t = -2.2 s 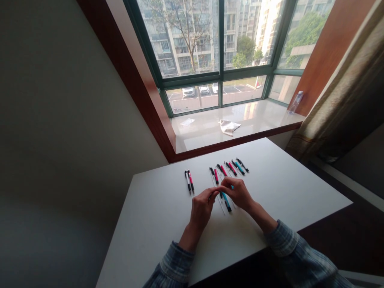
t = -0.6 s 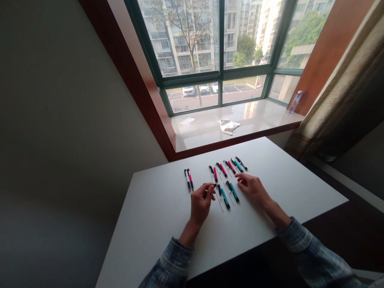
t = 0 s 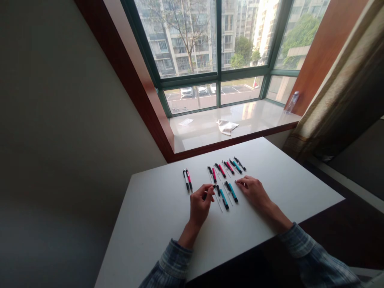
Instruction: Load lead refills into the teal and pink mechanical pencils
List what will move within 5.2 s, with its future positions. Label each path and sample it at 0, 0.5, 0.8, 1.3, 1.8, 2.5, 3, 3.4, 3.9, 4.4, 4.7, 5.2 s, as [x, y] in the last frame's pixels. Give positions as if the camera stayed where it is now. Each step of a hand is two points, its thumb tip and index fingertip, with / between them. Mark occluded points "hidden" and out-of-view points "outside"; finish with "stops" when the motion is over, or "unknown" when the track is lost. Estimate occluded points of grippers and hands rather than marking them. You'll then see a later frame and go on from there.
black pen grip section: [213, 187] [215, 188] [215, 187] [215, 186] [213, 182] [213, 183] [214, 180] [208, 174] [240, 177] [239, 180] [236, 180] [236, 182]
right hand: [238, 182]/[235, 184] [228, 184]/[230, 187] [212, 187]/[220, 194] [216, 185]/[215, 179] [212, 185]/[210, 172] [212, 187]/[209, 173] [212, 185]/[210, 173] [208, 180]/[206, 162] [237, 179]/[236, 174] [240, 182]/[237, 177] [236, 182]/[235, 177] [217, 190]/[216, 188]

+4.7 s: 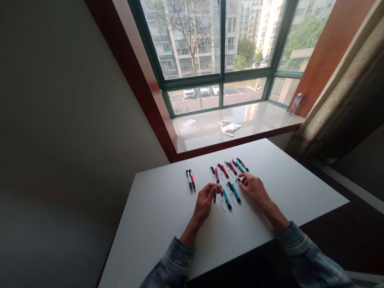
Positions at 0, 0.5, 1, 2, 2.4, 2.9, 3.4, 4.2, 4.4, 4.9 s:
teal pen barrel: [215, 196] [215, 193] [211, 191] [207, 189] [207, 188] [207, 188] [214, 192] [212, 186] [212, 187] [218, 191]
thin white refill: [220, 184] [221, 184] [229, 180] [242, 190] [243, 191] [240, 190] hidden hidden hidden hidden
left hand: [217, 186]/[222, 190] [220, 188]/[223, 191] [219, 188]/[222, 188] [216, 186]/[216, 188] [216, 186]/[216, 188] [216, 187]/[217, 189] [223, 191]/[223, 197] [214, 185]/[219, 184] [214, 185]/[217, 182] [217, 186]/[216, 181]
right hand: [239, 181]/[238, 177] [221, 188]/[219, 187] [234, 178]/[232, 179] [241, 190]/[242, 192] [247, 198]/[247, 199] [245, 197]/[243, 198] [229, 202]/[225, 193] [239, 184]/[233, 180] [239, 185]/[233, 180] [218, 199]/[221, 197]

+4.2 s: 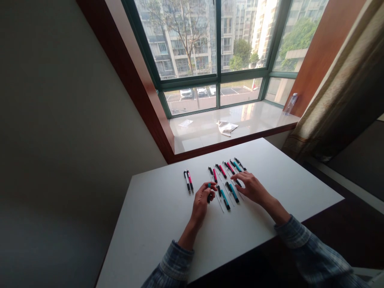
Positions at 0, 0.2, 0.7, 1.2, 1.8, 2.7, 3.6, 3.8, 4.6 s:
teal pen barrel: [209, 188] [209, 188] [216, 192] [225, 187] [249, 182] [245, 192] stops
left hand: [211, 187]/[216, 185] [211, 187]/[215, 183] [215, 187]/[213, 183] [222, 193]/[221, 191] [220, 192]/[219, 191] [223, 193]/[221, 193] [223, 194]/[221, 190] [223, 194]/[222, 191] [220, 192]/[221, 191]
right hand: [237, 185]/[230, 180] [236, 185]/[231, 181] [216, 201]/[219, 199] [229, 184]/[227, 181] [252, 187]/[249, 182] [242, 195]/[239, 189] [241, 184]/[239, 184] [243, 188]/[239, 189] [238, 189]/[235, 188]

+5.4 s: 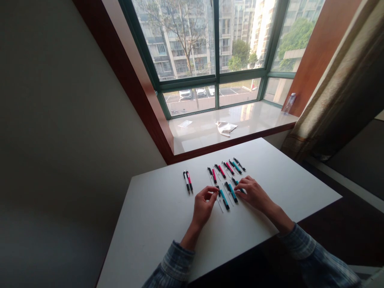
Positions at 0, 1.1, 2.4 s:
right hand: [236, 192]/[234, 192] [241, 183]/[239, 182] [239, 186]/[237, 185]

